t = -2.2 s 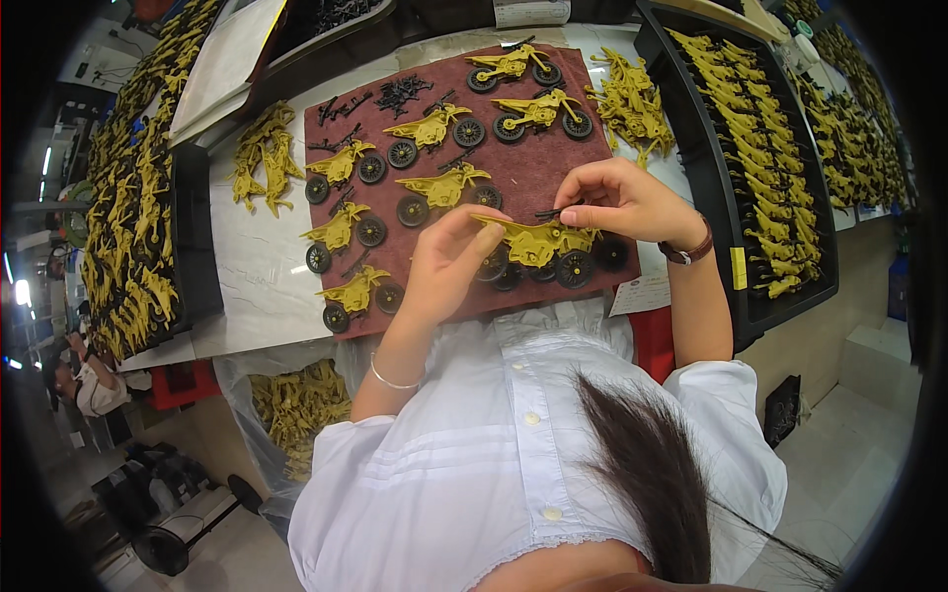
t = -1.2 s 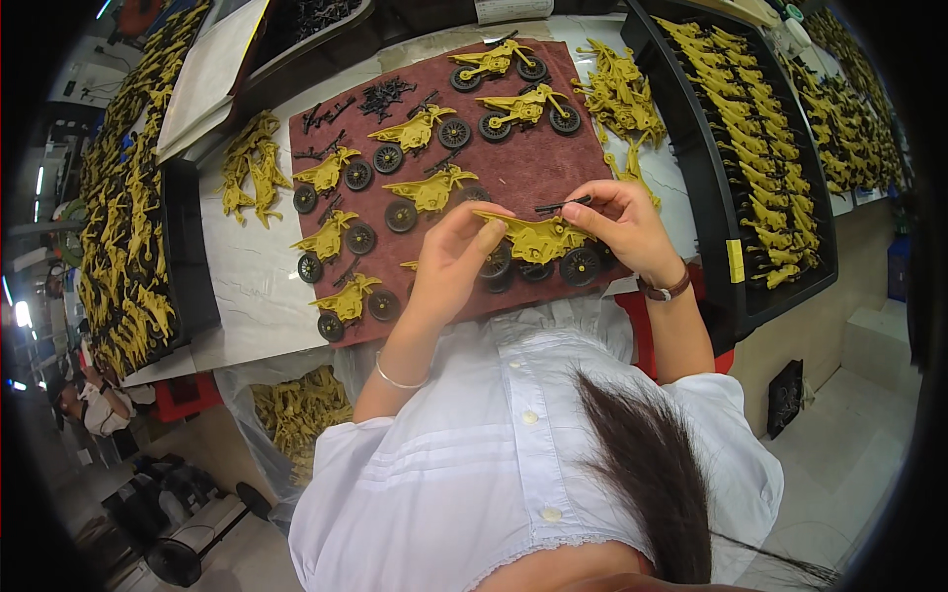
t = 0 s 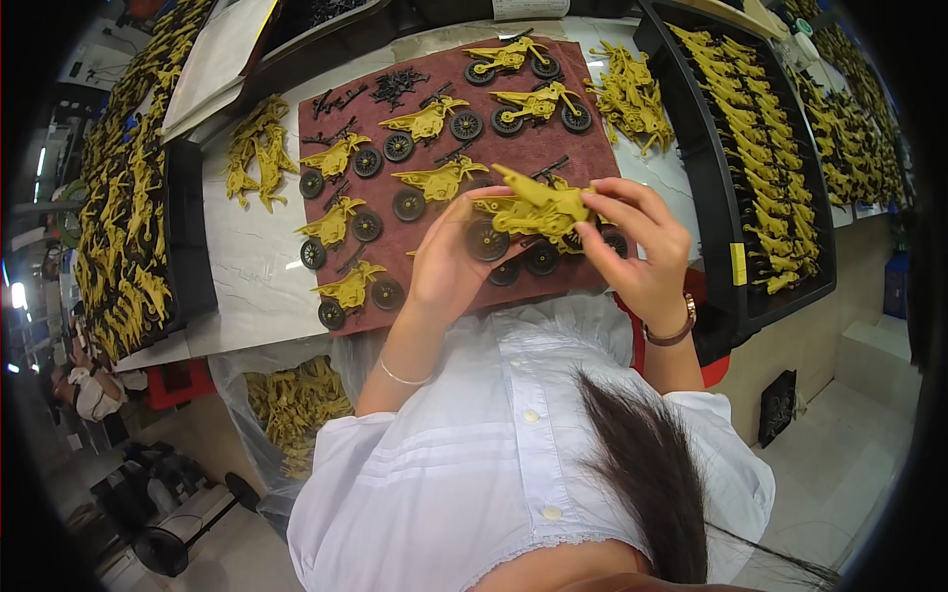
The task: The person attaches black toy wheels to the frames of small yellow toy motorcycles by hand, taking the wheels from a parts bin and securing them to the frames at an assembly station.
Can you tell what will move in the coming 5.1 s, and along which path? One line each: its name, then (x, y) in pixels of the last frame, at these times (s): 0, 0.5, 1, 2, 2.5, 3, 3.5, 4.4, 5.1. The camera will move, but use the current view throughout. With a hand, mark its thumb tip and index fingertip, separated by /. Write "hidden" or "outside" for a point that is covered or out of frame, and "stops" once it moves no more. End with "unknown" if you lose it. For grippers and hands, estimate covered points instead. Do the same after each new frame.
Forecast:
yellow toy motorcycle: (533, 222) (532, 225) (537, 225) (543, 235) (540, 208) (560, 221) (556, 215) (548, 217) (546, 225)
yellow motorcycle frame half: (542, 200) (534, 216) (536, 221) (543, 238) (539, 211) hidden hidden hidden hidden
left hand: (465, 200)/(507, 190) (458, 201)/(499, 195) (517, 224)/(517, 203) (524, 247)/(524, 213) (528, 242)/(526, 212) (530, 251)/(529, 230) (523, 240)/(523, 223) (513, 239)/(517, 237) (525, 247)/(521, 214)
right hand: (591, 226)/(597, 198) (582, 232)/(580, 202) (575, 235)/(572, 209) (573, 244)/(573, 205) (573, 229)/(577, 190) (554, 256)/(553, 219) (550, 234)/(547, 213) (541, 242)/(539, 224) (540, 249)/(544, 232)

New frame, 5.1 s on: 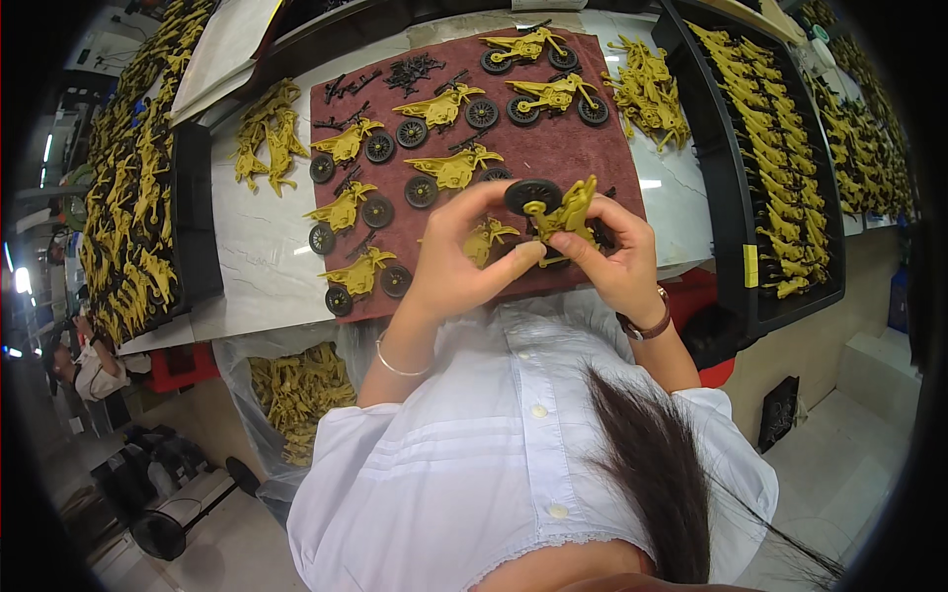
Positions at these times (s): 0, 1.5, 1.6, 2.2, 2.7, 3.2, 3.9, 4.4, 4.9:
yellow toy motorcycle: (561, 216) (567, 221) (572, 213) (565, 221) (551, 211) (576, 144) stops
yellow motorcycle frame half: hidden hidden hidden hidden hidden hidden (652, 180) (673, 177) (598, 210)
left hand: (540, 238)/(537, 204) (541, 244)/(545, 208) (554, 238)/(555, 199) (551, 253)/(554, 204) (548, 241)/(548, 194) (572, 165)/(567, 116) (545, 226)/(547, 213) (590, 203)/(594, 199) (549, 179)/(577, 184)
right hand: (554, 241)/(559, 223) (581, 245)/(589, 216) (585, 240)/(592, 214) (615, 225)/(620, 193) (654, 181)/(643, 160) (657, 127)/(676, 104) (664, 204)/(673, 188) (680, 206)/(694, 194) (629, 234)/(638, 210)

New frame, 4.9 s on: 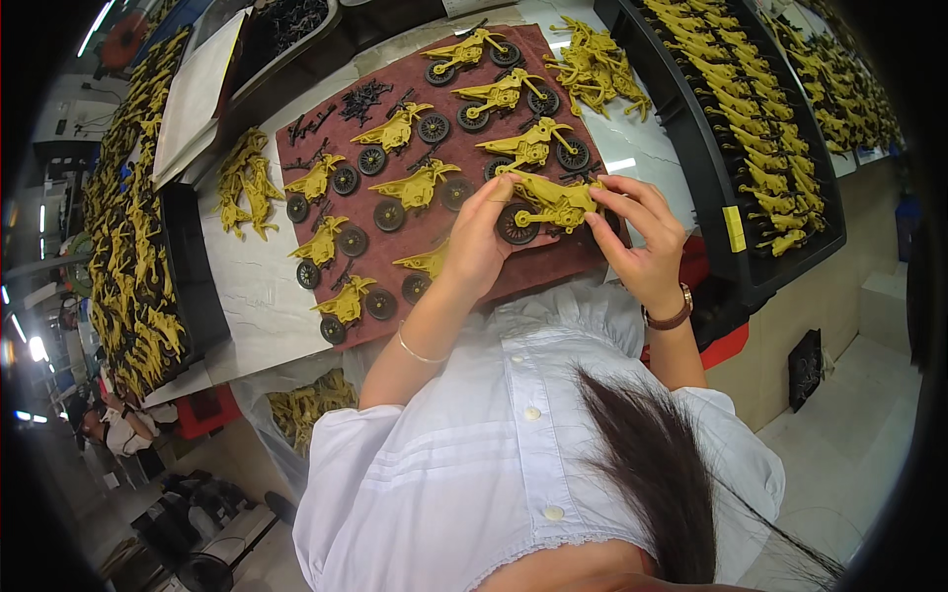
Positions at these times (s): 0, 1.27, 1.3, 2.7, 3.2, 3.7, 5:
yellow toy motorcycle: (557, 210) (558, 219) (558, 219) (553, 212) (555, 216) (538, 237) (565, 212)
yellow motorcycle frame half: (558, 201) (558, 222) (558, 222) hidden hidden hidden hidden
left hand: (503, 180)/(534, 179) (547, 231)/(541, 199) (548, 232)/(542, 200) (510, 246)/(517, 238) (522, 256)/(520, 241) (518, 240)/(512, 190) (407, 183)/(390, 165)
right hand: (595, 219)/(598, 193) (584, 226)/(580, 191) (584, 227)/(580, 192) (549, 247)/(538, 210) (542, 257)/(540, 216) (528, 270)/(532, 233) (605, 127)/(618, 102)

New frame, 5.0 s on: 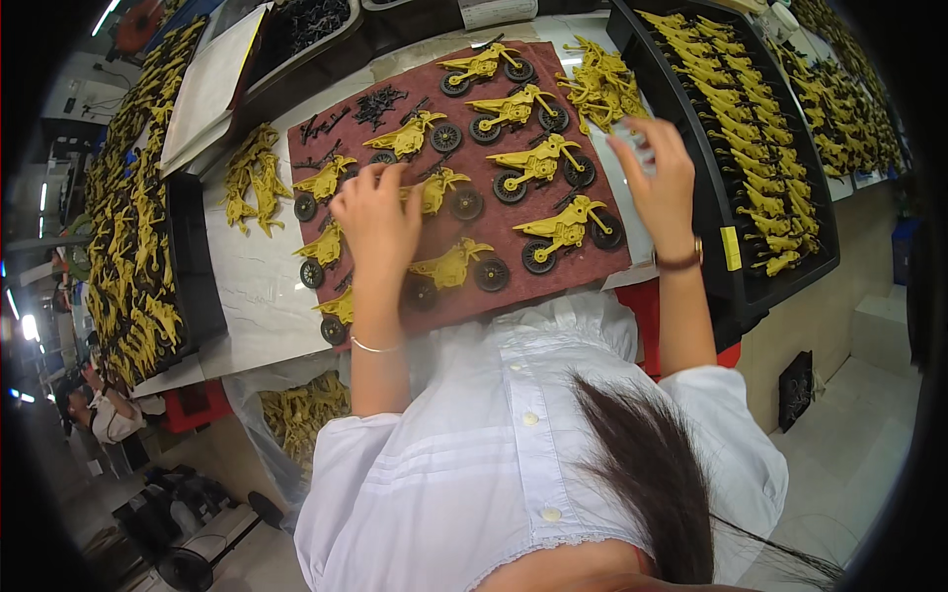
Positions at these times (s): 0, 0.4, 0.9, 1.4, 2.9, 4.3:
yellow toy motorcycle: (437, 191) (425, 201) (412, 181) (415, 198) (483, 235) (495, 222)
yellow motorcycle frame half: hidden (597, 89) (594, 89) (575, 116) (508, 232) hidden
left hand: (418, 190)/(402, 170) (406, 209)/(390, 199) (385, 177)/(391, 169) (370, 199)/(414, 182) (484, 239)/(492, 210) (489, 245)/(487, 241)
right hand: (613, 146)/(627, 124) (615, 89)/(610, 75) (610, 99)/(610, 85) (597, 118)/(597, 105) (530, 238)/(526, 191) (515, 246)/(508, 221)

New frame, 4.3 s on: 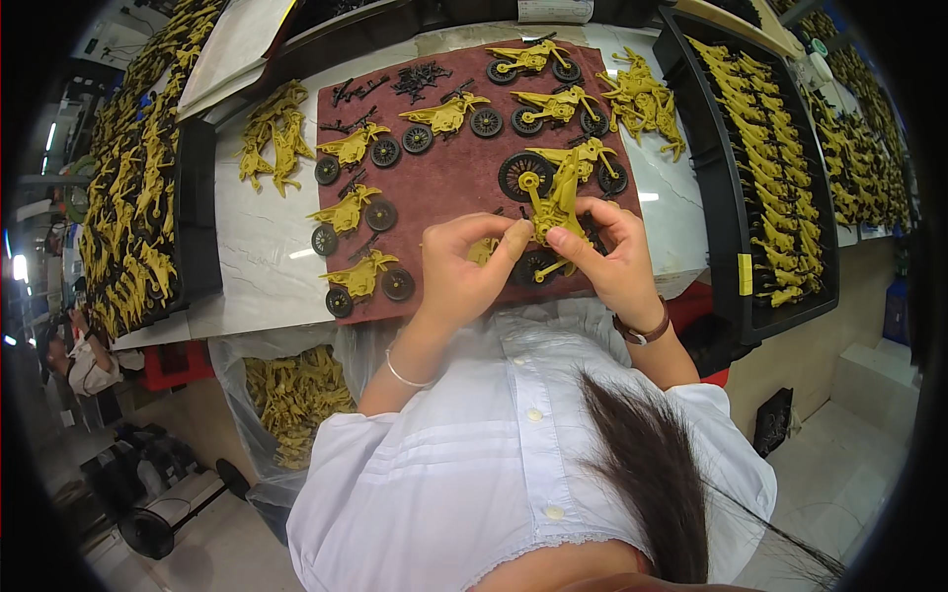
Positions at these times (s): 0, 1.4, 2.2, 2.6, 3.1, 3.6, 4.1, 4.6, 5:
yellow toy motorcycle: (554, 210) (551, 214) (553, 226) (554, 225) (560, 232) (558, 232) (557, 224) (525, 201) (471, 172)
left hand: (522, 235)/(519, 231) (506, 211)/(494, 180) (529, 253)/(531, 215) (532, 242)/(534, 195) (536, 255)/(535, 202) (528, 246)/(531, 198) (529, 250)/(529, 199) (499, 205)/(490, 161) (482, 178)/(472, 129)
right hand: (550, 239)/(545, 214) (565, 242)/(566, 212) (555, 252)/(555, 223) (568, 264)/(579, 201) (602, 242)/(594, 210) (588, 246)/(594, 200) (546, 255)/(555, 220) (544, 238)/(548, 197) (649, 136)/(657, 115)

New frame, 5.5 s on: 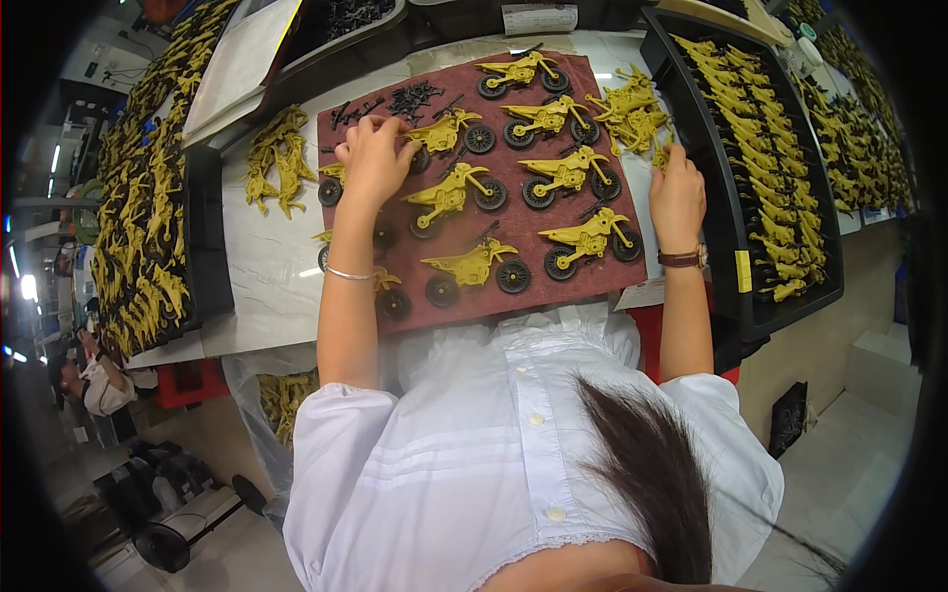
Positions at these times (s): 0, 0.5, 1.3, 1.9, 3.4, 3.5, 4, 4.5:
yellow toy motorcycle: (443, 135) (441, 115) (527, 227) (528, 237) (540, 222) (548, 218) (559, 228) (557, 231)
yellow motorcycle frame half: (662, 151) (662, 182) (528, 215) (530, 228) (547, 222) (555, 218) hidden hidden
left hand: (412, 147)/(401, 131) (411, 122)/(409, 120) (472, 189)/(509, 188) (517, 226)/(523, 205) (518, 262)/(509, 209) (526, 265)/(523, 234) stops
right hand: (659, 170)/(669, 150) (662, 198)/(674, 179) (564, 237)/(553, 208) (568, 253)/(556, 227) (576, 257)/(583, 217) (573, 255)/(581, 217) (552, 260)/(548, 221) (552, 260)/(548, 226)

